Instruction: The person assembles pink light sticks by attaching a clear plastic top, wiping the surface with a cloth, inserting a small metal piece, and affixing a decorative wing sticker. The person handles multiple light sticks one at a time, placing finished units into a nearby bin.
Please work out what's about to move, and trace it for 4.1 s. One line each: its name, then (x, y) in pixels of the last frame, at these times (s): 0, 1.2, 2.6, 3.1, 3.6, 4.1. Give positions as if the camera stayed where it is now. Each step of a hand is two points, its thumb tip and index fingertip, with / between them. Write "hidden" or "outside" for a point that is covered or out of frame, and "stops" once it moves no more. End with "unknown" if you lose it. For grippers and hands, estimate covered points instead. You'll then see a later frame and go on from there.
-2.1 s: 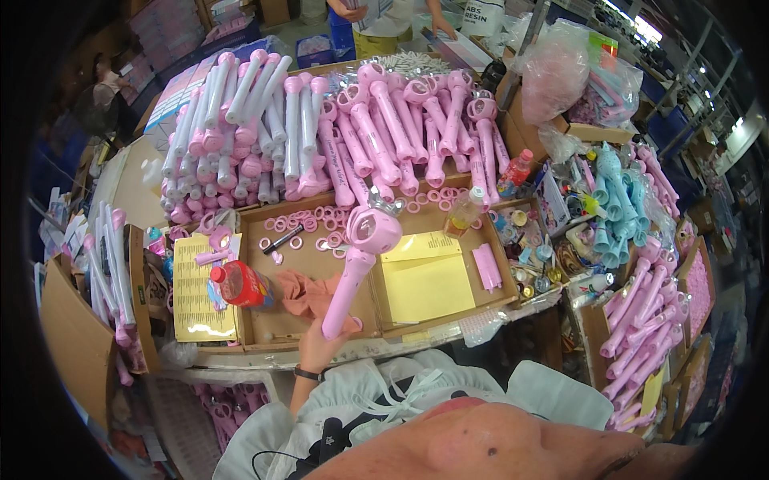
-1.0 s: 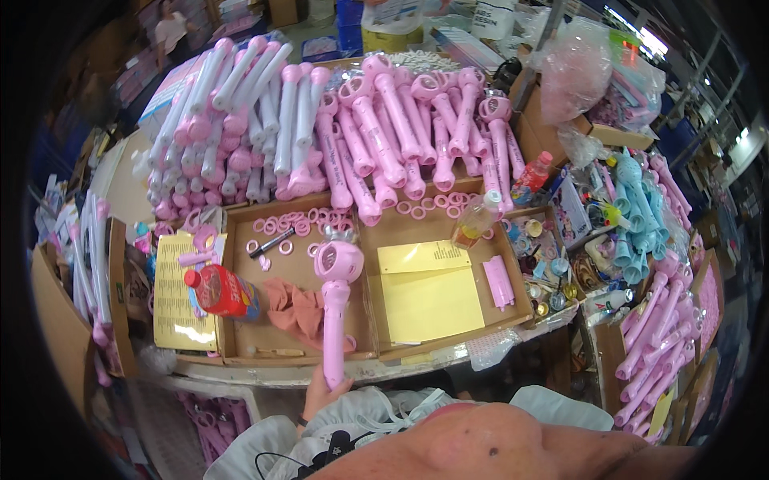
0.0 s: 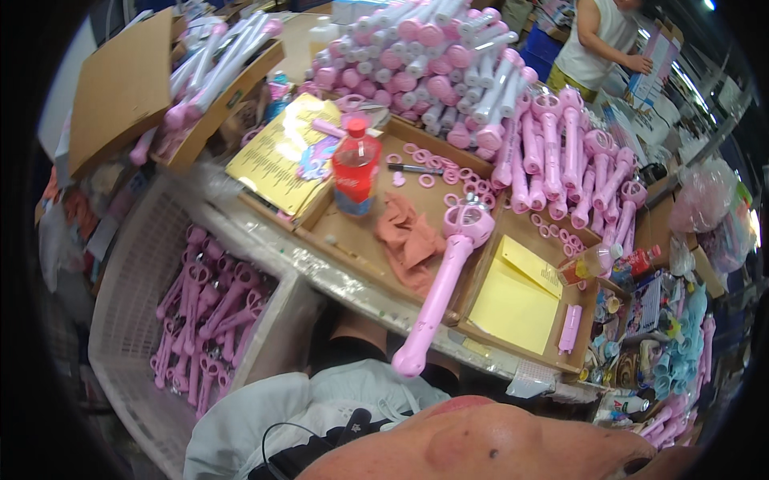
pink light stick with silver crown: (446, 278) (446, 278) (405, 315) (417, 319) (420, 307) (416, 306)
left hand: (311, 371)/(304, 372) (362, 332)/(366, 325) (388, 283)/(409, 251) (404, 262)/(390, 229) (382, 253)/(375, 219) (409, 267)/(381, 226)
right hand: (458, 382)/(457, 385) (449, 342)/(428, 333) (390, 385)/(400, 361) (402, 396)/(400, 372) (408, 371)/(427, 341) (413, 367)/(435, 342)

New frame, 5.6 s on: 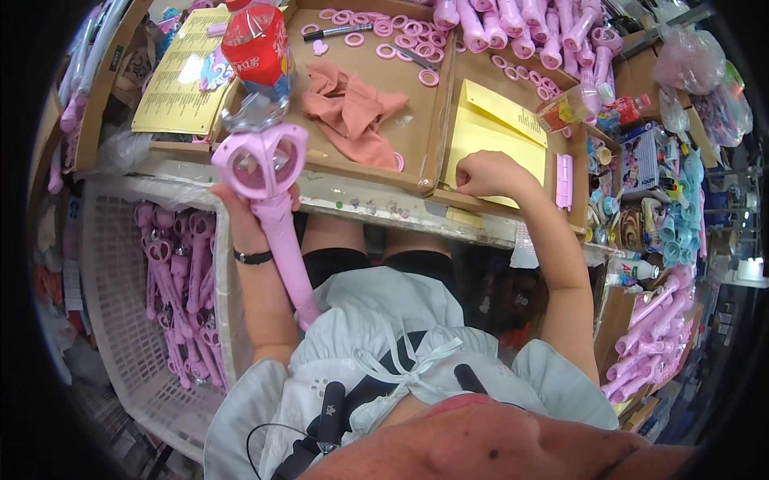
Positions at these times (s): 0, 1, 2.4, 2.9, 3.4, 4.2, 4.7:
pink light stick with silver crown: (278, 222) (333, 229) (347, 218) (342, 229) (335, 225) (342, 212) (345, 211)
thin metal tool: hidden (392, 205) (418, 215) (405, 208) (384, 204) (399, 208) (401, 209)
left hand: (205, 193)/(270, 154) (315, 167)/(341, 133) (396, 227)/(318, 133) (376, 205)/(324, 126) (341, 177)/(336, 138) (377, 201)/(325, 131) (385, 207)/(312, 132)
right hand: (466, 189)/(469, 185) (400, 210)/(404, 199) (411, 212)/(411, 206) (400, 212)/(405, 201) (395, 214)/(400, 207) (398, 204)/(398, 208) (404, 215)/(407, 209)

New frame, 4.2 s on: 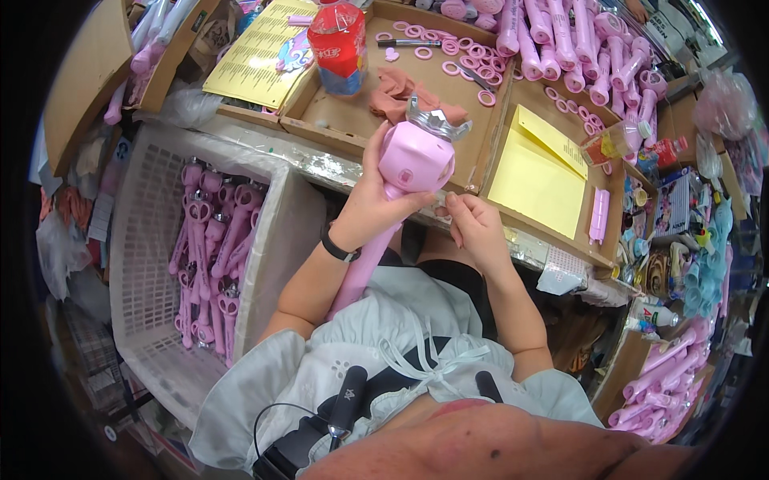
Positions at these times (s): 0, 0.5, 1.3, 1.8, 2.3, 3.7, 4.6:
pink light stick with silver crown: (392, 198) (395, 196) (392, 197) (379, 207) (377, 204) (429, 208) (381, 171)
thin metal tool: (443, 206) (445, 209) (454, 213) (424, 196) (415, 190) (508, 202) (446, 259)
left hand: (426, 194)/(389, 124) (432, 200)/(379, 121) (430, 199)/(379, 126) (398, 161)/(379, 130) (395, 163)/(375, 133) (443, 221)/(428, 154) (345, 137)/(373, 115)
right hand: (443, 202)/(443, 207) (447, 214)/(450, 210) (447, 217)/(450, 215) (425, 204)/(431, 190) (420, 204)/(427, 195) (451, 219)/(500, 196) (404, 271)/(433, 257)

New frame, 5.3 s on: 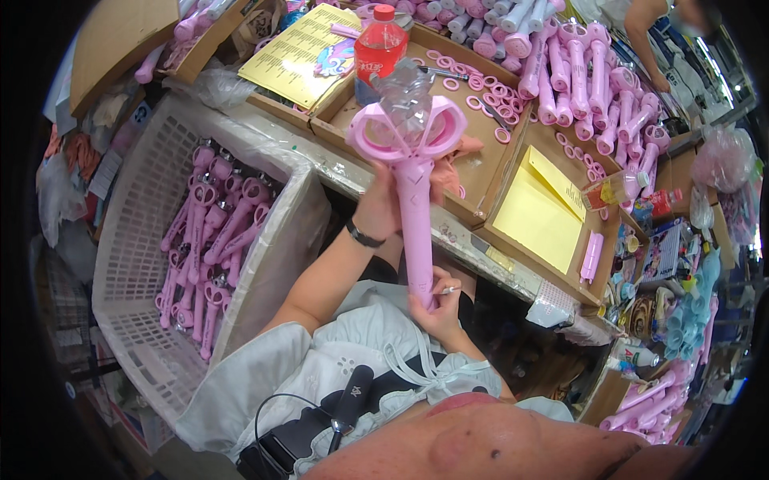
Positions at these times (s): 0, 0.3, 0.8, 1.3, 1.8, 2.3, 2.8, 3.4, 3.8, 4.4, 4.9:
pink light stick with silver crown: (415, 198) (416, 194) (424, 208) (426, 211) (449, 184) (431, 185) (391, 210) (407, 208) stops
thin metal tool: (449, 289) (451, 291) (467, 280) (468, 279) (470, 278) (456, 290) (528, 246) (513, 234) stops
clear bottle of yellow drink with white cap: (613, 190) (613, 190) (613, 190) (613, 190) (613, 190) (613, 190) (613, 190) (612, 190) (572, 150) (557, 145) (557, 145)
left hand: (382, 162)/(425, 153) (415, 182)/(427, 165) (389, 140)/(402, 121) (398, 136)/(367, 101) (383, 124)/(367, 97) (406, 139)/(377, 99) (341, 157)/(400, 148) (368, 160)/(408, 155) (369, 165)/(409, 157) stops
right hand: (406, 298)/(436, 287) (410, 297)/(438, 289) (436, 313)/(451, 295) (455, 312)/(455, 299) (441, 280)/(463, 276) (437, 282)/(459, 281) (510, 255)/(504, 251) (613, 172)/(645, 187) (563, 141)/(595, 136) (564, 197)/(574, 181) (566, 193)/(574, 182)

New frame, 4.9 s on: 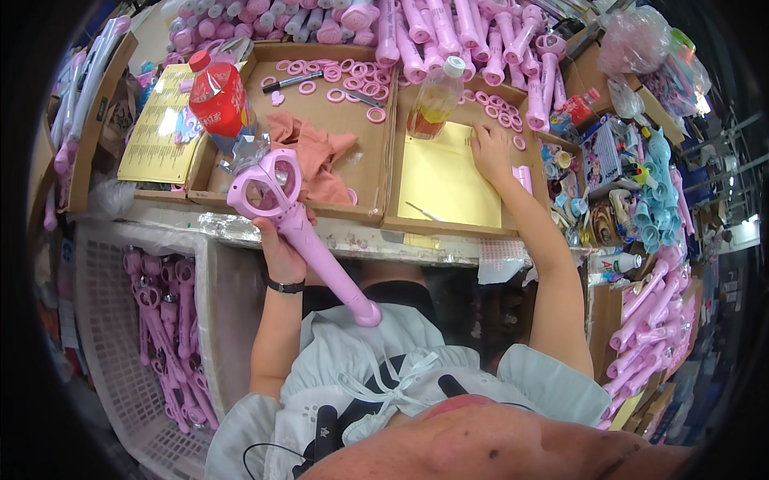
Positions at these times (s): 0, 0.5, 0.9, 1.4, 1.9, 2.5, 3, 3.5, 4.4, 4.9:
pink light stick with silver crown: (304, 239) (305, 237) (304, 237) (304, 237) (300, 218) (283, 226) (293, 249) (291, 255) (292, 261) (292, 265)
clear label sticker with black text: hidden hidden hidden (477, 138) (494, 132) (522, 122) (366, 233) (365, 236) (366, 234) (367, 229)
left hand: (249, 223)/(287, 188) (249, 222)/(286, 189) (251, 224)/(286, 188) (250, 226)/(287, 189) (205, 259)/(236, 186) (217, 259)/(240, 210) (226, 283)/(246, 222) (227, 293)/(243, 223) unknown
right hand: (472, 140)/(475, 125) (474, 139)/(475, 130) (476, 138)/(474, 127) (477, 138)/(477, 133) (498, 126)/(499, 125) (530, 120)/(531, 118) (389, 229)/(394, 227) (387, 237)/(394, 231) (386, 235)/(393, 232) (374, 229)/(403, 209)

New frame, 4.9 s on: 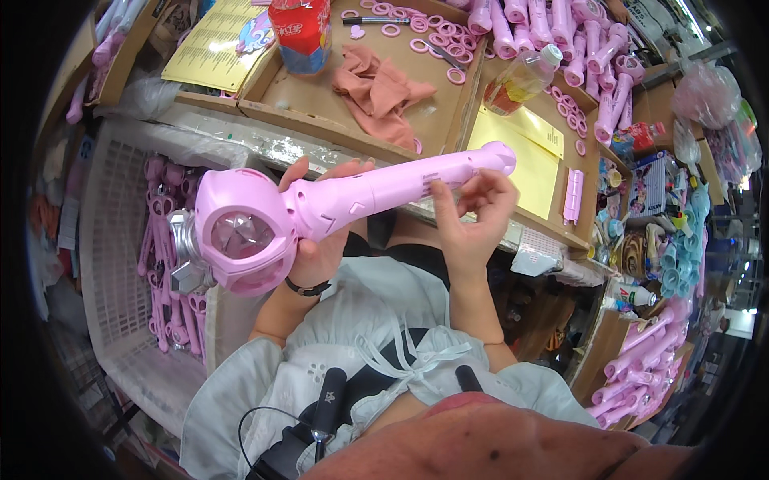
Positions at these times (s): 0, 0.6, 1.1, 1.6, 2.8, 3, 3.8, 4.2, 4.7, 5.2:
pink light stick with silver crown: (354, 197) (385, 90) (392, 134) (389, 132) (393, 154) (365, 134) (305, 171) (251, 175) (348, 161) (616, 44)
clear label sticker with black text: (442, 180) (387, 151) (403, 193) (395, 199) hidden hidden hidden (277, 228) (369, 233) hidden
left hand: (297, 251)/(300, 152) (362, 88)/(346, 45) (380, 123)/(464, 143) (400, 160)/(406, 146) (405, 167)/(384, 111) (368, 118)/(348, 78) (195, 130)/(263, 63) (161, 164)/(212, 93) (292, 196)/(229, 125) (339, 206)/(346, 182)
right hand: (441, 184)/(475, 173) (385, 213)/(404, 177) (379, 283)/(366, 251) (378, 267)/(377, 234) (381, 271)/(381, 236) (380, 270)/(402, 215) (424, 276)/(368, 263) (357, 279)/(339, 249) (353, 271)/(365, 243) (597, 69)/(594, 74)

